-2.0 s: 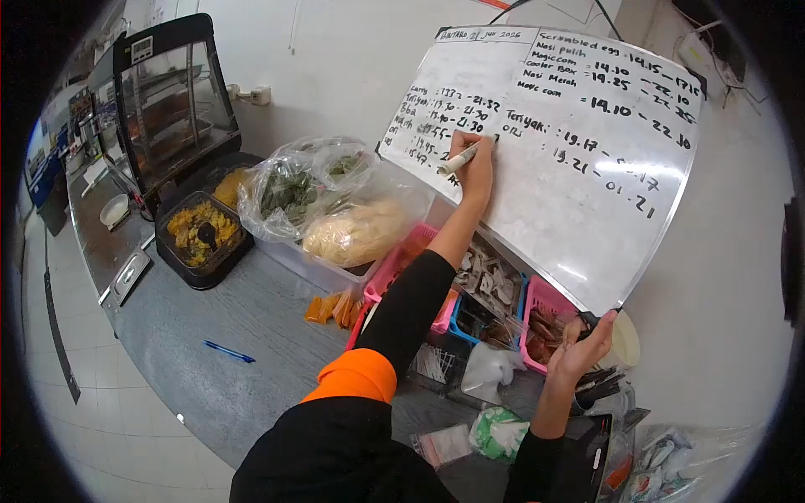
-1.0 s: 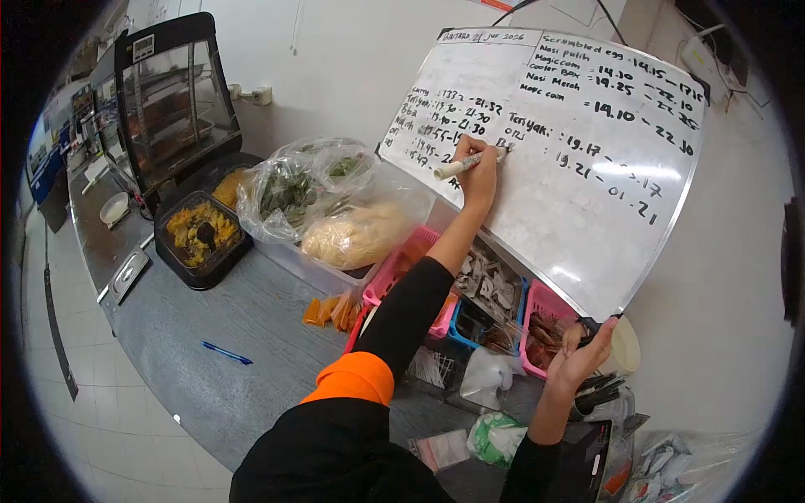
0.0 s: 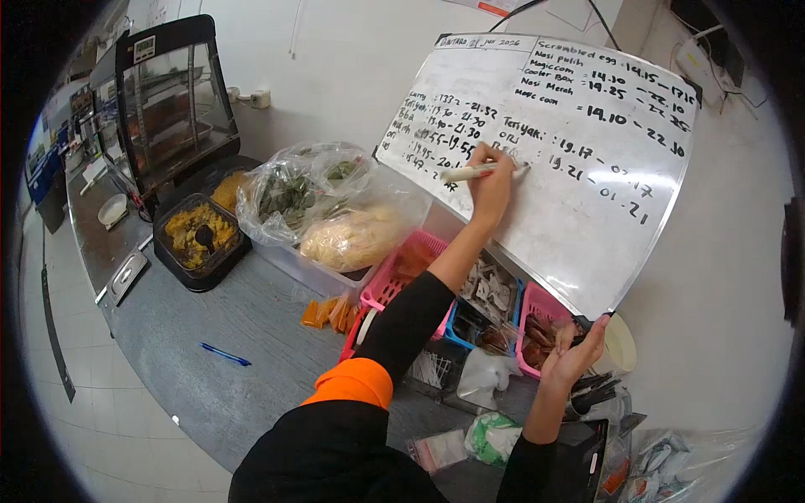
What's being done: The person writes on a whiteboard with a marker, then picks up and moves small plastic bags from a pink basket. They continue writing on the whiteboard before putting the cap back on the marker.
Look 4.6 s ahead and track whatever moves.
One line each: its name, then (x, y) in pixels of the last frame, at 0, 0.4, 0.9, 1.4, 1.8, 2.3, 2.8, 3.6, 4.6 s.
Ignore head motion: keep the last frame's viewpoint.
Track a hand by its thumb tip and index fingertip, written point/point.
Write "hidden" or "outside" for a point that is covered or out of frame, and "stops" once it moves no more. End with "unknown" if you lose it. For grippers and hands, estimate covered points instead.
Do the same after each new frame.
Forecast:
white marker pen: (475, 171) (403, 283) (369, 335) (485, 144) (490, 150) (496, 146) (496, 152) (496, 156) (513, 167)
hanging whiteboard: (543, 153) (538, 149) (540, 152) (546, 160) (545, 158) (546, 157) (545, 156) (546, 156) (584, 158)
left hand: (510, 160)/(504, 167) (439, 269)/(436, 265) (403, 340)/(399, 342) (519, 148)/(509, 147) (528, 156)/(518, 157) (532, 159)/(521, 160) (533, 157)/(523, 160) (534, 162)/(527, 161) (546, 168)/(535, 167)
right hand: (607, 319)/(588, 311) (600, 312)/(586, 310) (582, 298)/(569, 298) (581, 307)/(571, 313) (578, 309)/(570, 317) (580, 310)/(571, 312) (578, 310)/(570, 308) (581, 310)/(570, 314) (570, 311)/(561, 309)

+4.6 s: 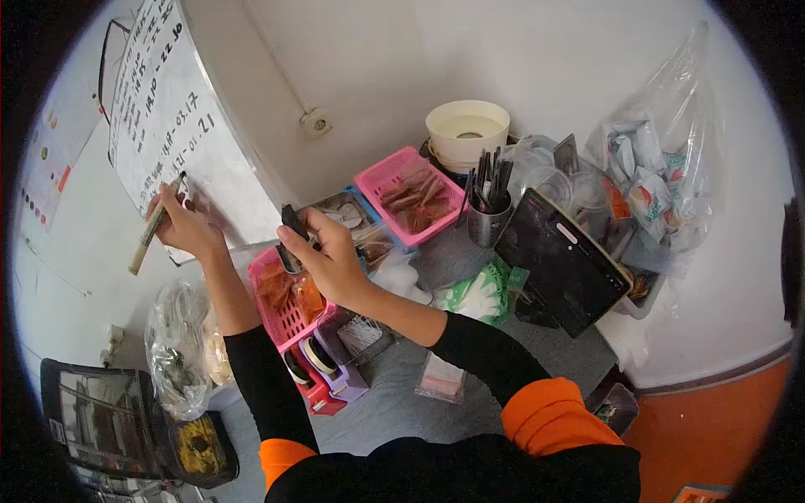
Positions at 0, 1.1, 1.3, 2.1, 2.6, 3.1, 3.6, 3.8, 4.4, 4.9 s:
white marker pen: (153, 226) (154, 233) (153, 234) (221, 220) (186, 244) (157, 227) (156, 227) (156, 226) (151, 260) (274, 382)
hanging whiteboard: (176, 132) (167, 170) (165, 159) (167, 164) (161, 168) (159, 169) (158, 169) (158, 170) (157, 171) (178, 154)
left hand: (165, 187)/(165, 196) (165, 195)/(164, 203) (165, 195)/(164, 202) (210, 200)/(203, 184) (171, 200)/(164, 191) (171, 190)/(167, 191) (173, 188)/(171, 191) (174, 185)/(170, 186) (158, 215)/(156, 213) (261, 364)/(273, 351)
right hand: (284, 234)/(288, 235) (290, 223)/(292, 231) (290, 225)/(293, 233) (297, 216)/(302, 228) (293, 220)/(298, 231) (289, 225)/(293, 232) unknown

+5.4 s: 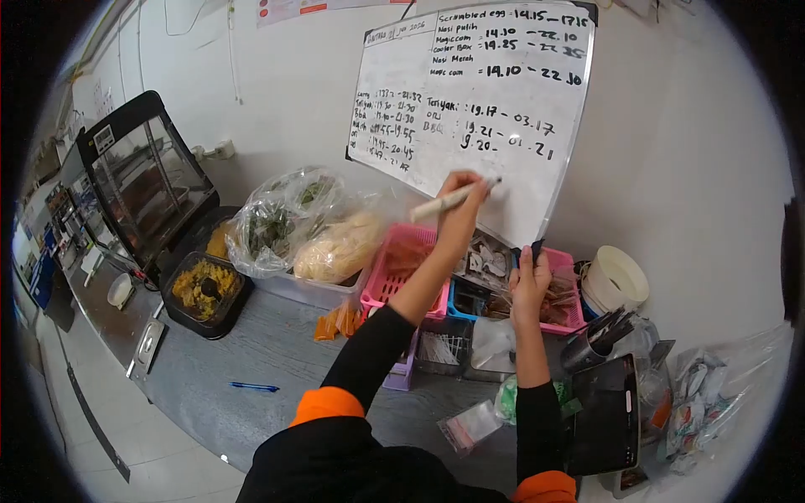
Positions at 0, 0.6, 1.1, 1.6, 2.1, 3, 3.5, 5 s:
white marker pen: (452, 199) (464, 169) (479, 191) (488, 199) (484, 197) (367, 342) (247, 374) (319, 368)
left hand: (484, 186)/(478, 183) (496, 152)/(492, 155) (507, 169)/(501, 172) (516, 172)/(510, 175) (515, 167)/(509, 171) (395, 319)/(390, 318) (254, 350)/(251, 349) (331, 351)/(329, 348)
right hand: (528, 248)/(523, 255) (524, 250)/(519, 250) (524, 251)/(521, 253) (525, 251)/(522, 255) (517, 255)/(514, 255) (550, 236)/(546, 241) (557, 221)/(552, 225) (541, 245)/(534, 252)

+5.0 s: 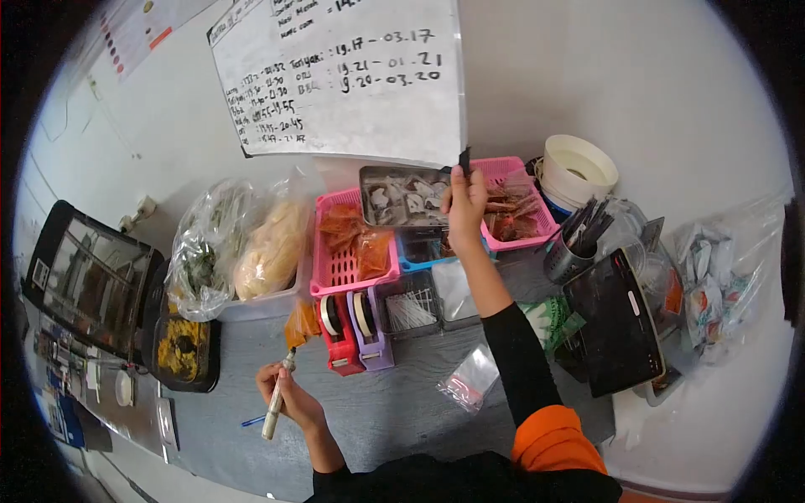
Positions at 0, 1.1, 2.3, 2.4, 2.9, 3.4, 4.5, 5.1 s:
white marker pen: (278, 395) (255, 366) (246, 373) stops
hanging whiteboard: (335, 60) (319, 92) stops
left hand: (282, 372)/(279, 370) (242, 360)/(244, 347) (236, 365)/(236, 353) stops
right hand: (459, 166)/(455, 177) (539, 209)/(537, 206) (529, 235)/(534, 227) (527, 236)/(530, 228) (528, 211)/(529, 207) (539, 229)/(532, 222) (533, 205)/(531, 200) (521, 182)/(509, 164)

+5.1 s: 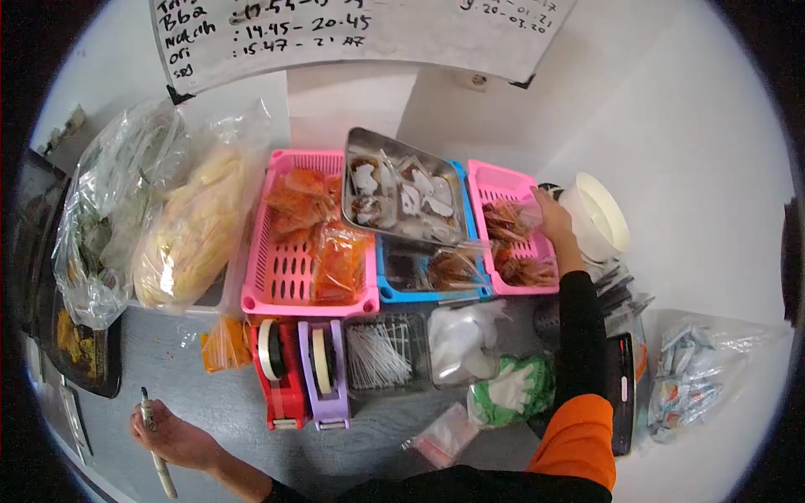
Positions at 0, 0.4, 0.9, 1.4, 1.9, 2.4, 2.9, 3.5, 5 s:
white marker pen: (155, 445) (154, 447) (151, 462) (149, 463) (154, 455) (150, 456) (150, 454) (151, 460) outside
bunch of small plastic bags of brown sauce: (512, 221) (516, 239) (518, 246) (509, 232) (511, 238) (505, 229) (502, 224) (517, 256) (548, 290)
left hand: (139, 430)/(139, 412) (137, 433)/(137, 414) (131, 445)/(133, 429) (130, 448)/(130, 431) (135, 441)/(137, 424) (132, 443)/(134, 426) (131, 441)/(132, 424) (131, 446)/(134, 429) outside
right hand: (543, 216)/(537, 191) (542, 235)/(539, 229) (533, 276)/(533, 268) (506, 245)/(503, 236) (528, 256)/(525, 249) (515, 246)/(513, 241) (502, 226)/(500, 219) (516, 268)/(514, 255) outside

